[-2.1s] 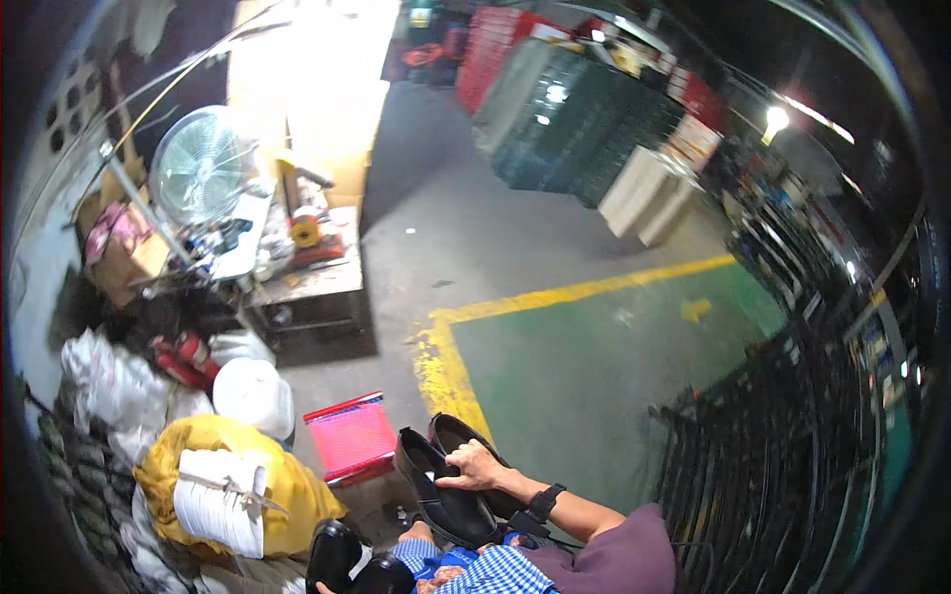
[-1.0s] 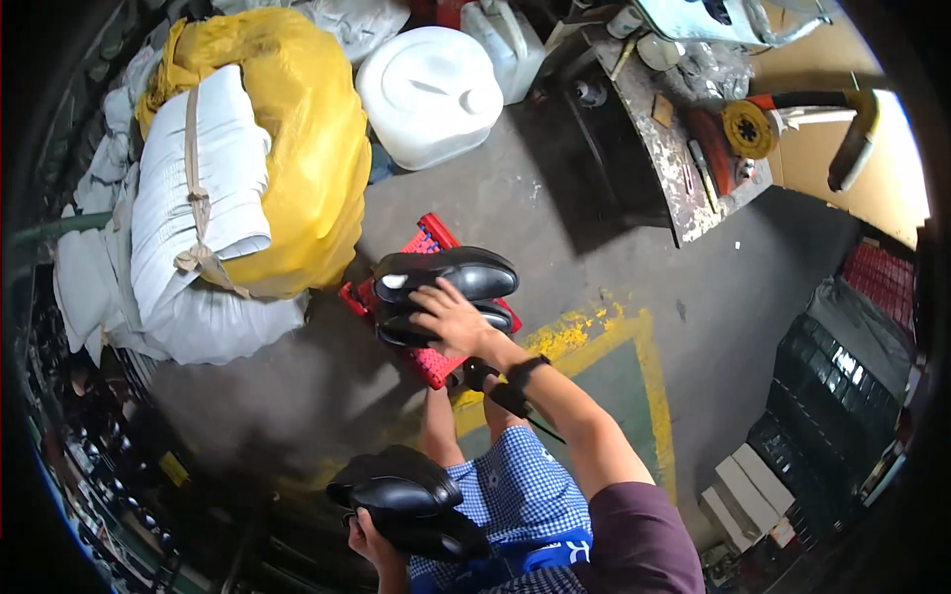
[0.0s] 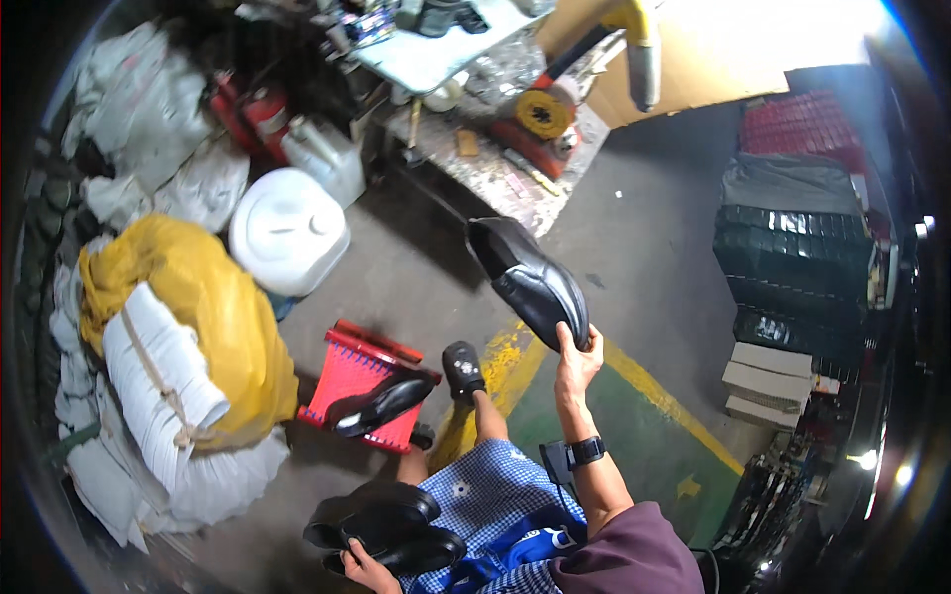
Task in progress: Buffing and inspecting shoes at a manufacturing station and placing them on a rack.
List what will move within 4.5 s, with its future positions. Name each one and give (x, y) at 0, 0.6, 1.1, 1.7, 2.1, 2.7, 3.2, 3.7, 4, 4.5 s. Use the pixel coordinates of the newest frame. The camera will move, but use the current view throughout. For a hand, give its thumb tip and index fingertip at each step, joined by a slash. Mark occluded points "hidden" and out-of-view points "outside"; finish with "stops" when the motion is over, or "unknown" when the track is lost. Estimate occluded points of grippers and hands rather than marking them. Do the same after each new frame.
black leather shoe: (530, 282) (640, 169) (639, 134) (636, 156) (631, 144) (614, 208) (468, 299) (357, 379) stops
black leather shoe: (383, 405) (383, 405) (383, 405) (383, 405) (383, 405) (383, 405) (383, 405) (383, 405) (383, 405) (397, 432)
black leather shoe: (371, 514) (450, 464) (462, 450) (466, 439) (462, 438) (464, 451) (446, 471) (433, 506) (423, 511) (427, 505)
black leather shoe: (404, 552) (481, 502) hidden hidden hidden hidden (484, 513) (468, 538) stops
left hand: (351, 541)/(360, 543) (421, 497)/(421, 506) (437, 481)/(438, 488) (439, 472)/(439, 482) (436, 471)/(437, 482) (434, 479)/(433, 486) (430, 497)/(437, 517) (423, 530)/(432, 550) (412, 537)/(426, 552) (418, 534)/(427, 539)
right hand: (561, 326)/(579, 321) (652, 196)/(666, 208) (647, 153)/(663, 162) (651, 173)/(654, 188) (641, 176)/(630, 175) (621, 259)/(613, 254) (527, 316)/(519, 308) (390, 357)/(387, 338) (409, 386)/(416, 359) (444, 437)/(450, 412)

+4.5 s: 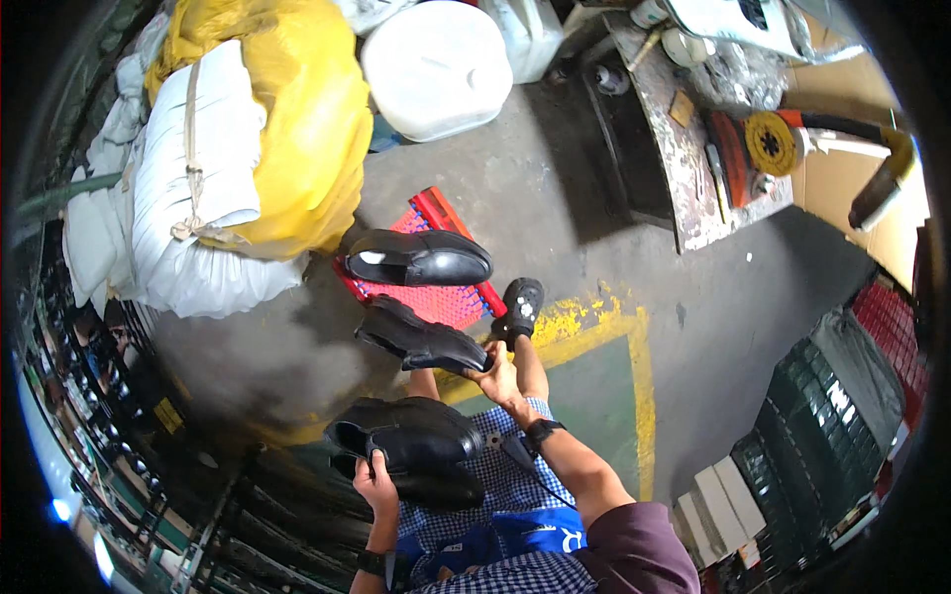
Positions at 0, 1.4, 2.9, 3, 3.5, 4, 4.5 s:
black leather shoe: (425, 339) (846, 254) (814, 235) (816, 235) (750, 265) (426, 354) (412, 308)
black leather shoe: (406, 431) (501, 399) (509, 392) (508, 392) (490, 406) (413, 435) (428, 409)
black leather shoe: (419, 481) (504, 458) hidden hidden (485, 469) (436, 482) (441, 467)
left hand: (377, 454)/(382, 463) (472, 409)/(460, 415) (472, 401)/(460, 412) (471, 401)/(459, 412) (454, 410)/(442, 428) (386, 453)/(391, 466) (411, 430)/(404, 457)
right hand: (467, 372)/(490, 350) (825, 266)/(835, 281) (807, 267)/(795, 259) (808, 264)/(797, 257) (749, 322)/(742, 307) (486, 359)/(483, 331) (486, 429)/(474, 375)

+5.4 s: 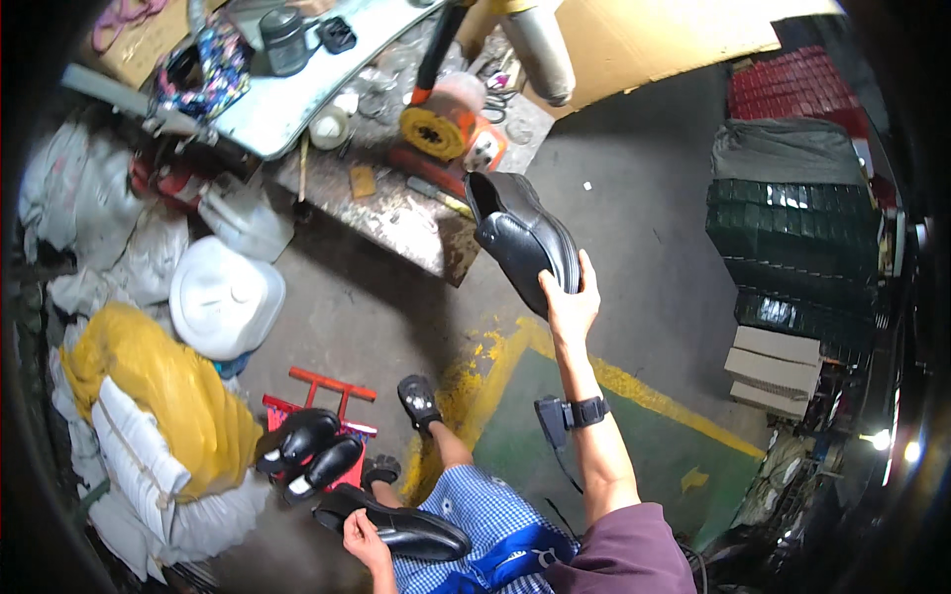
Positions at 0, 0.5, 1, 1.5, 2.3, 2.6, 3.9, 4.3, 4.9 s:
black leather shoe: (525, 241) (560, 151) (555, 140) (550, 162) (404, 384) (360, 439) (357, 456) (368, 452) (361, 454)
black leather shoe: (395, 527) (397, 512) (402, 507) (399, 510) (393, 498) (393, 516) (554, 227) (566, 163) (569, 137)
left hand: (360, 514)/(364, 510) (364, 496)/(364, 493) (367, 488)/(365, 485) (364, 490)/(362, 488) (365, 469)/(330, 448) (359, 479)/(334, 462) (352, 482)/(344, 482) (367, 478)/(363, 477) (362, 477)/(355, 476)
right hand: (546, 274)/(584, 252) (570, 175)/(607, 164) (571, 155)/(607, 142) (583, 186)/(575, 190) (464, 404)/(473, 362) (419, 461)/(416, 412) (571, 269)/(607, 256) (577, 198)/(611, 192) (580, 163)/(613, 165)

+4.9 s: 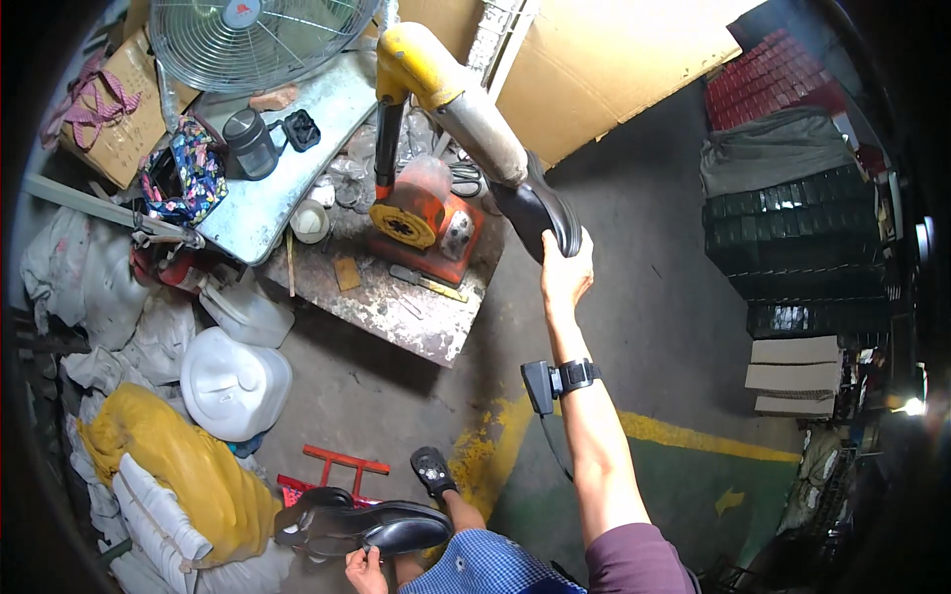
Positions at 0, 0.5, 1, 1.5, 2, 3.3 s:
black leather shoe: (319, 553) (319, 553) (319, 553) (319, 553) (319, 553) outside
black leather shoe: (371, 529) (379, 530) (307, 527) (319, 581) outside outside
black leather shoe: (535, 208) (540, 221) (457, 475) (414, 587) outside outside
left hand: (374, 549)/(368, 548) (380, 548)/(374, 547) (306, 559)/(309, 557) outside outside outside
right hand: (549, 235)/(585, 229) (570, 256)/(555, 258) (489, 490)/(492, 457) (417, 591)/(407, 562) (362, 574)/(347, 550) outside

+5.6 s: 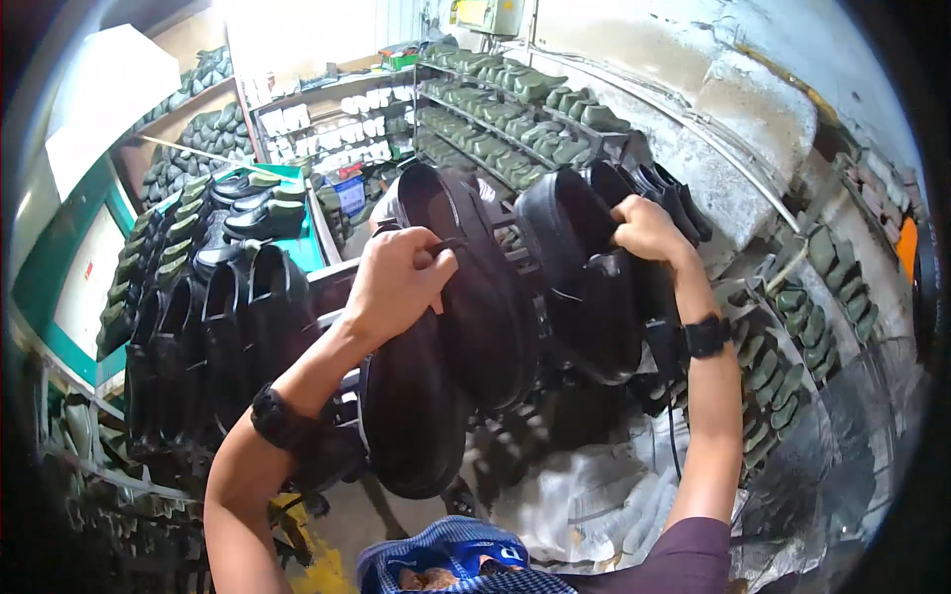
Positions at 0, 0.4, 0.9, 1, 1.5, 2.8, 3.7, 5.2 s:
black leather shoe: (636, 260) (582, 244) (572, 201) (572, 201) hidden hidden hidden hidden
black leather shoe: (580, 275) (545, 251) (553, 238) (553, 238) hidden hidden hidden hidden
black leather shoe: (475, 285) (496, 242) (501, 261) (500, 270) (441, 293) hidden hidden hidden
black leather shoe: (409, 389) (456, 315) (455, 316) (454, 306) (454, 306) hidden hidden hidden
black leather shoe: (144, 371) (144, 371) (144, 371) (144, 371) (144, 371) outside outside outside
black leather shoe: (181, 364) (181, 364) (181, 364) (181, 364) (181, 364) outside outside outside
black leather shoe: (279, 324) (279, 324) (279, 324) (279, 324) (279, 324) (213, 398) outside hidden
left hand: (448, 255)/(440, 261) (507, 225)/(491, 204) (461, 217)/(460, 202) (462, 219)/(458, 203) (222, 252)/(214, 232) outside unknown
right hand: (621, 236)/(612, 227) (528, 195)/(527, 182) (504, 240)/(510, 224) (507, 244)/(514, 229) (363, 297)/(326, 239) (214, 376)/(215, 348) unknown

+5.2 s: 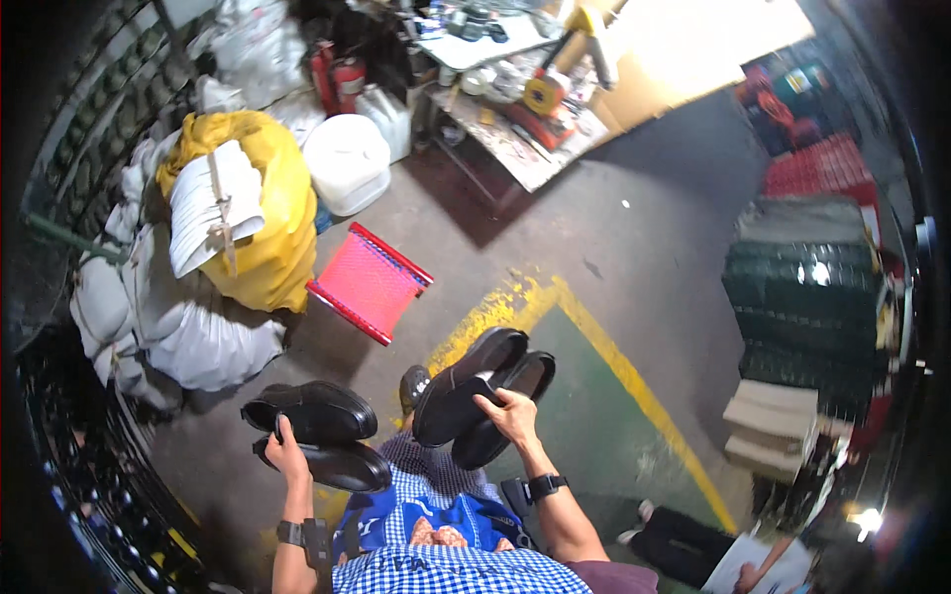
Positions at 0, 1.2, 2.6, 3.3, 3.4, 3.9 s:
black leather shoe: (330, 463) (471, 362) (476, 308) (485, 292) stops
black leather shoe: (311, 411) (426, 343) (466, 255) (473, 238) (474, 239) (480, 243)
black leather shoe: (465, 388) (375, 271) (604, 118) (603, 131) (604, 143) (598, 135)
black leather shoe: (505, 411) (367, 286) stops
left hand: (284, 419)/(292, 427) (415, 381)/(425, 386) (430, 271)/(432, 291) (439, 252)/(428, 267) (442, 252)/(430, 269) (447, 255)/(435, 271)
right hand: (479, 398)/(502, 409) (406, 281)/(416, 265) (615, 120)/(632, 125) (618, 138)/(630, 145) (622, 151)/(630, 160) (611, 149)/(601, 149)

